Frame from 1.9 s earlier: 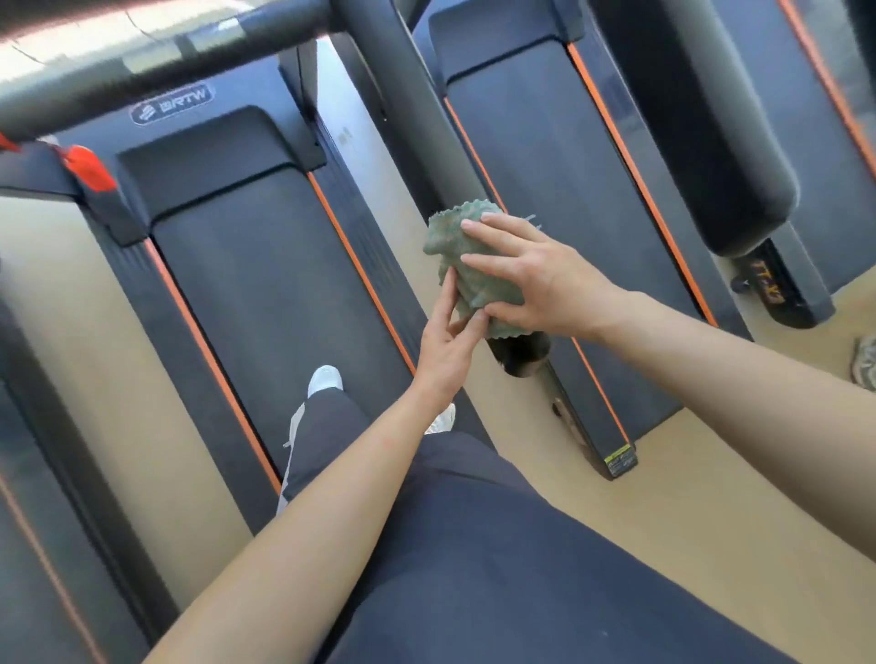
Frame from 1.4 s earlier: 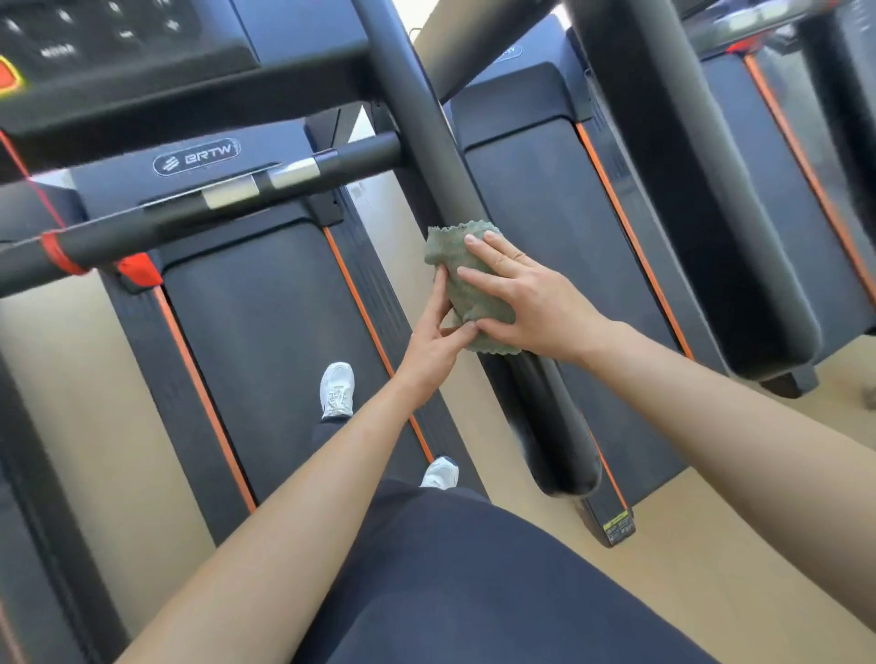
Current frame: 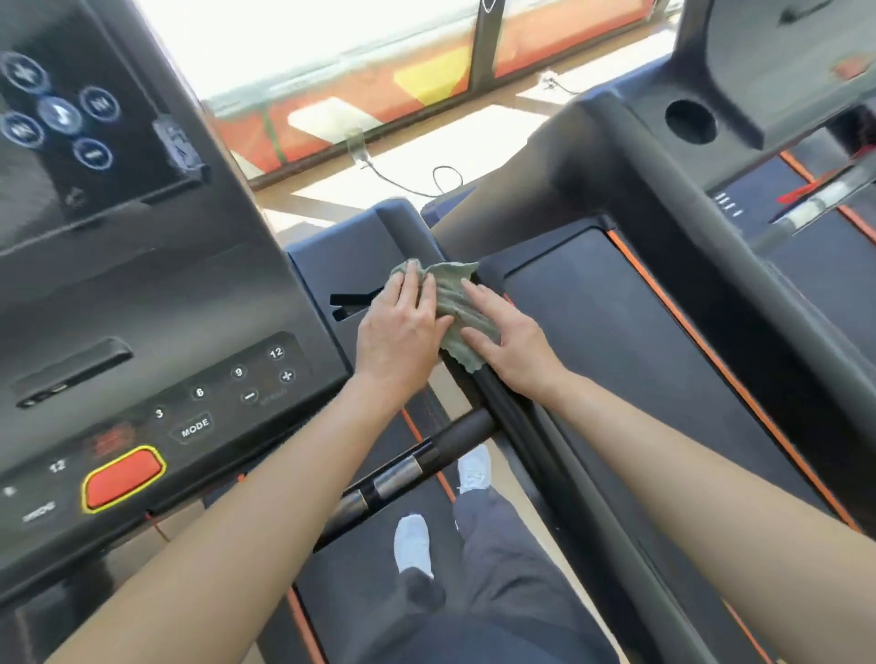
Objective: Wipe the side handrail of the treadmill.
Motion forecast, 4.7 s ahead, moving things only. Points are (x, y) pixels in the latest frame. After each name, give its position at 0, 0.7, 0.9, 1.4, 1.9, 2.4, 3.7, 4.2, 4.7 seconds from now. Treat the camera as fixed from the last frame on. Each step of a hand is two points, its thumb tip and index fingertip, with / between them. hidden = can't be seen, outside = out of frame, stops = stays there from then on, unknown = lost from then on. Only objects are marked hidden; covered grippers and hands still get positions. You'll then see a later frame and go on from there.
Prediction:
grey-green cleaning cloth: (452, 309) (393, 267) (404, 291) (472, 361) (552, 441) (630, 411) (495, 474) (519, 499) (495, 465)
left hand: (446, 315)/(418, 277) (384, 294)/(359, 254) (394, 337)/(380, 306) (449, 390)/(441, 376) (530, 420)/(525, 410) (613, 392)/(615, 382) (489, 475)/(492, 461) (509, 485)/(528, 491) (486, 460)/(488, 440)
right hand: (463, 332)/(465, 281) (405, 289)/(393, 252) (422, 317)/(411, 278) (485, 407)/(489, 345) (561, 473)/(564, 417) (647, 420)/(651, 411) (588, 576)/(621, 502) stops

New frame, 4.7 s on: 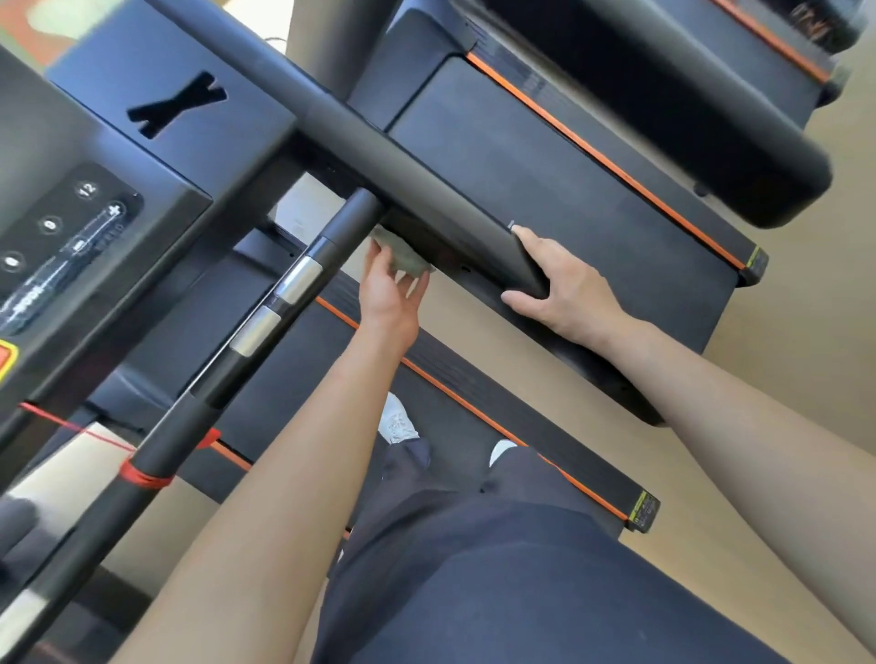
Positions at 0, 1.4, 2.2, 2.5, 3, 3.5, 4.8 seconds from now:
grey-green cleaning cloth: (401, 253) (602, 400) (599, 323) (682, 368) (696, 390) (690, 402) (424, 240)
left hand: (388, 247)/(387, 235) (604, 401)/(595, 385) (607, 364)/(610, 327) (673, 411)/(696, 381) (663, 401)/(678, 365) (662, 401)/(671, 372) (333, 221)/(334, 215)
right hand: (505, 292)/(515, 225) (654, 365)/(635, 331) (684, 380)/(668, 351) (714, 422)/(745, 378) (707, 413)/(725, 374) (694, 424)/(699, 387) (484, 254)/(477, 241)

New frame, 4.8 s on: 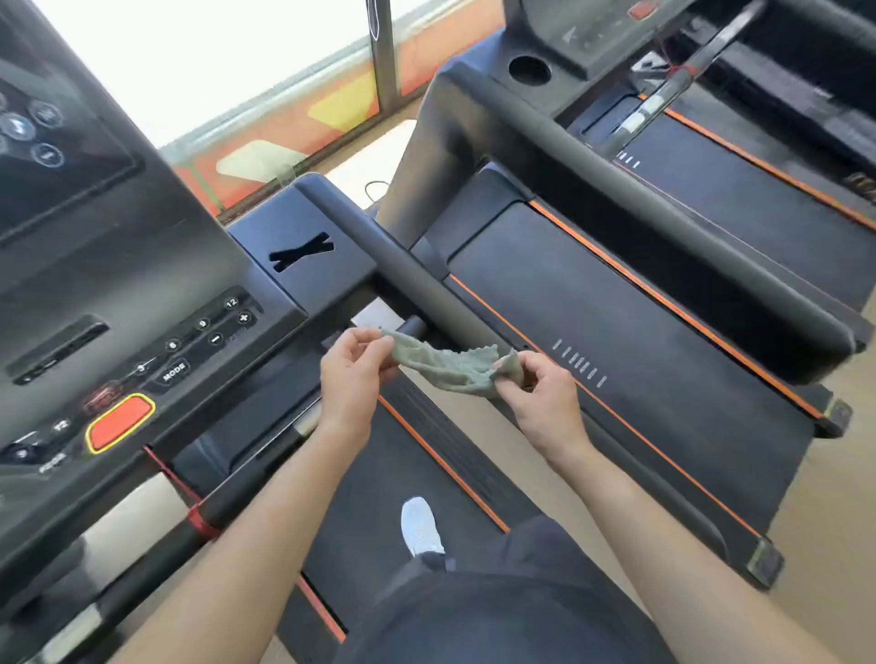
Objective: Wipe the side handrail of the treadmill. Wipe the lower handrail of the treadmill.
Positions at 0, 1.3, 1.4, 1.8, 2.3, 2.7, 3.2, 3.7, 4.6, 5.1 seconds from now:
grey-green cleaning cloth: (452, 366) (378, 366) (360, 382) (288, 450) (285, 454) (368, 383) (457, 319) (518, 369) outside outside
left hand: (386, 344)/(387, 341) (364, 376)/(367, 362) (341, 398)/(345, 384) (266, 470)/(267, 440) (256, 472)/(253, 453) (341, 395)/(340, 381) (433, 324)/(429, 319) (500, 378)/(501, 371) (786, 659)/(780, 655) outside
right hand: (500, 382)/(494, 371) (369, 376)/(374, 368) (346, 396)/(354, 386) (269, 474)/(276, 459) (291, 453)/(288, 447) (375, 383)/(374, 381) (469, 316)/(475, 316) (540, 369)/(544, 376) outside outside

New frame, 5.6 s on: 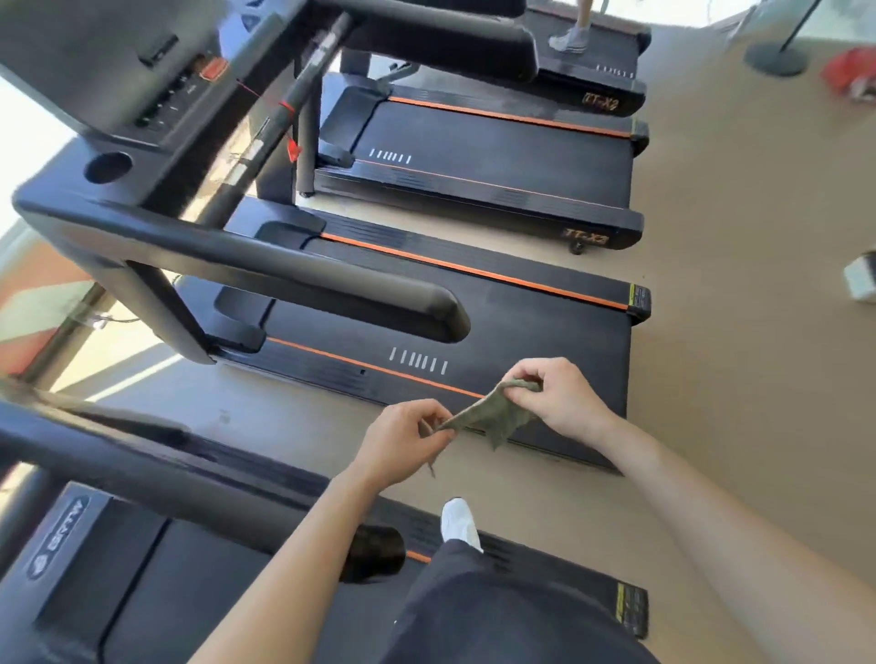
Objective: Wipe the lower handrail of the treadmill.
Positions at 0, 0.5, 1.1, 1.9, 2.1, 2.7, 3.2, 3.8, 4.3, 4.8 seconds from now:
grey-green cleaning cloth: (490, 413) (444, 308) (435, 301) (404, 287) (374, 285) (278, 261) (209, 247) (145, 232) (92, 213) (55, 209)
left hand: (452, 434)/(448, 434) (412, 310)/(414, 314) (450, 324)/(421, 309) (395, 289)/(361, 283) (365, 283)/(331, 279) (270, 250)/(233, 256) (197, 237)/(161, 239) (129, 221)/(106, 229) (81, 211)/(62, 223) (43, 205)/(38, 205)
right hand: (507, 392)/(503, 396) (470, 268)/(463, 272) (469, 309)/(446, 287) (406, 278)/(383, 259) (393, 283)/(367, 268) (284, 262)/(257, 241) (211, 253)/(185, 225) (154, 243)/(122, 210) (98, 225)/(61, 192) (60, 222)/(20, 186)

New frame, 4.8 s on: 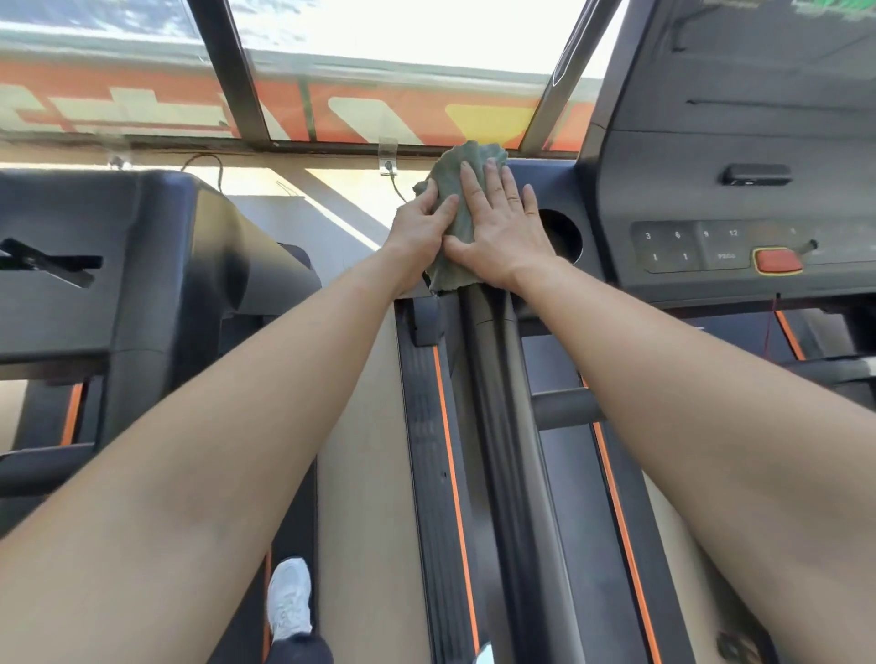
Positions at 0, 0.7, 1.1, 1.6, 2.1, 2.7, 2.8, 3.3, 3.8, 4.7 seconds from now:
grey-green cleaning cloth: (461, 212) (499, 417) (534, 614) outside outside outside outside outside outside (525, 495)
left hand: (458, 202)/(456, 186) (492, 404)/(473, 365) (533, 602)/(498, 528) outside outside outside outside outside outside (552, 481)/(513, 429)
right hand: (446, 234)/(469, 164) (486, 464)/(513, 377) outside/(565, 580) outside outside outside outside outside outside (531, 477)/(508, 448)

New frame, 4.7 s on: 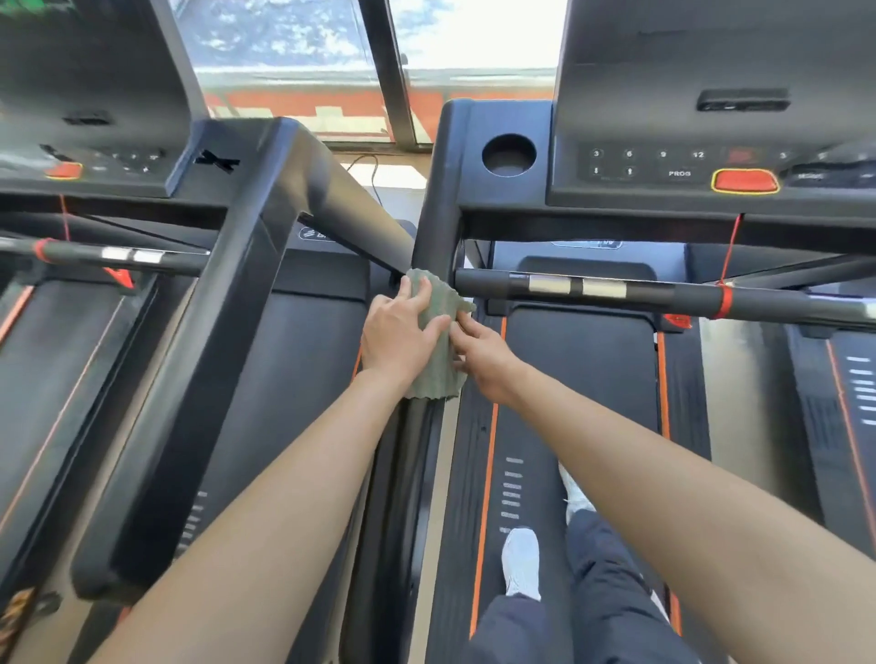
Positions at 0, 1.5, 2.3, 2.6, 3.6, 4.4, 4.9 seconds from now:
grey-green cleaning cloth: (435, 335) (368, 652) (390, 620) (438, 548) (416, 659) (436, 516) (458, 402)
left hand: (444, 315)/(425, 274) outside (414, 659)/(410, 635) (444, 593)/(433, 583) (367, 631)/(347, 615) (370, 606)/(357, 589) (430, 386)/(388, 368)
right hand: (445, 326)/(445, 313) (411, 658)/(350, 633) (408, 549)/(393, 565) (463, 515)/(467, 509) (432, 570)/(383, 640) (463, 449)/(415, 486) (490, 359)/(436, 375)

